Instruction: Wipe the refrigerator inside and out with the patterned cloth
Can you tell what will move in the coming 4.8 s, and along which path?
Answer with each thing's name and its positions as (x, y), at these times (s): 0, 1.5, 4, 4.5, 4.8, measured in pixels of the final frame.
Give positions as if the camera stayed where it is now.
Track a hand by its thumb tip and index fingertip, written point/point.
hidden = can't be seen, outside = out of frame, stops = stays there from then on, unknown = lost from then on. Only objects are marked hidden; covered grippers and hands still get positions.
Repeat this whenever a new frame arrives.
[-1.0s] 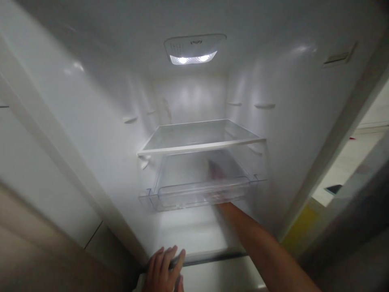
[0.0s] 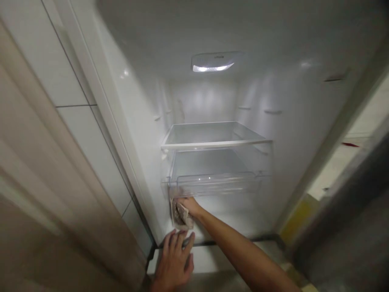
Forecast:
brown and cream patterned cloth: (181, 213) hidden hidden (189, 211) (221, 249)

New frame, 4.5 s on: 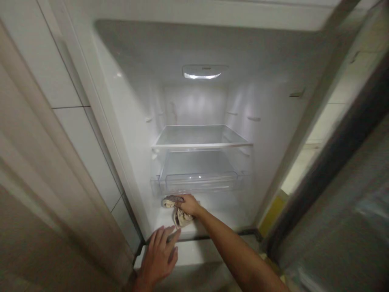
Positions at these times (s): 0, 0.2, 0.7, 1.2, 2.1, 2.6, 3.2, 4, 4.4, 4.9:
brown and cream patterned cloth: (178, 210) (204, 243) outside outside (212, 216) (219, 199) (186, 207) (181, 229) (197, 232) (215, 229)
left hand: (174, 246)/(180, 231) (174, 234)/(178, 230) (205, 252)/(189, 235) (209, 274)/(198, 254) (167, 247)/(167, 234) (172, 242)/(180, 225) (169, 246)/(175, 235) (159, 265)/(160, 250) (151, 269)/(154, 254) (151, 271)/(151, 260)
right hand: (171, 203)/(172, 200) (192, 224)/(186, 218) (246, 285)/(213, 243) (236, 282)/(220, 247) (197, 234)/(198, 211) (201, 190)/(203, 185) (176, 218)/(173, 207) (170, 243)/(165, 234) (186, 238)/(180, 231) (209, 236)/(201, 225)

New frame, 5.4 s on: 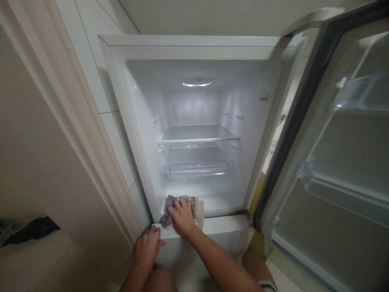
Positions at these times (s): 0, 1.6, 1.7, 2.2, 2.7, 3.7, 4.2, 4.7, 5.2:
brown and cream patterned cloth: (183, 211) (202, 257) (198, 252) (139, 147) (108, 31) (148, 193) (113, 39) (238, 39) (125, 37)
left hand: (159, 241)/(159, 234) (190, 249)/(187, 239) (188, 244)/(185, 235) (159, 154)/(146, 150) (119, 20)/(87, 9) (152, 191)/(142, 186) (144, 19)/(133, 11) (273, 52)/(272, 32) (165, 35)/(139, 31)
right hand: (174, 212)/(170, 209) (216, 231)/(206, 234) (217, 228)/(207, 229) (213, 222)/(209, 210) (212, 220)/(212, 208) stops

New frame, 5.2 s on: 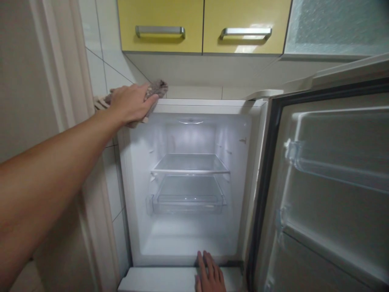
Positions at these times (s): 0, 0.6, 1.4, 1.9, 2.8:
brown and cream patterned cloth: (132, 100) (121, 129) (124, 137) (128, 170) (146, 259)
left hand: (161, 98)/(145, 94) (131, 138)/(117, 124) (137, 145)/(121, 129) (140, 184)/(134, 172) (158, 264)/(165, 249)
right hand: (202, 273)/(200, 255) (200, 274)/(199, 255) (204, 273)/(199, 254) (202, 276)/(199, 255) outside/(201, 277)

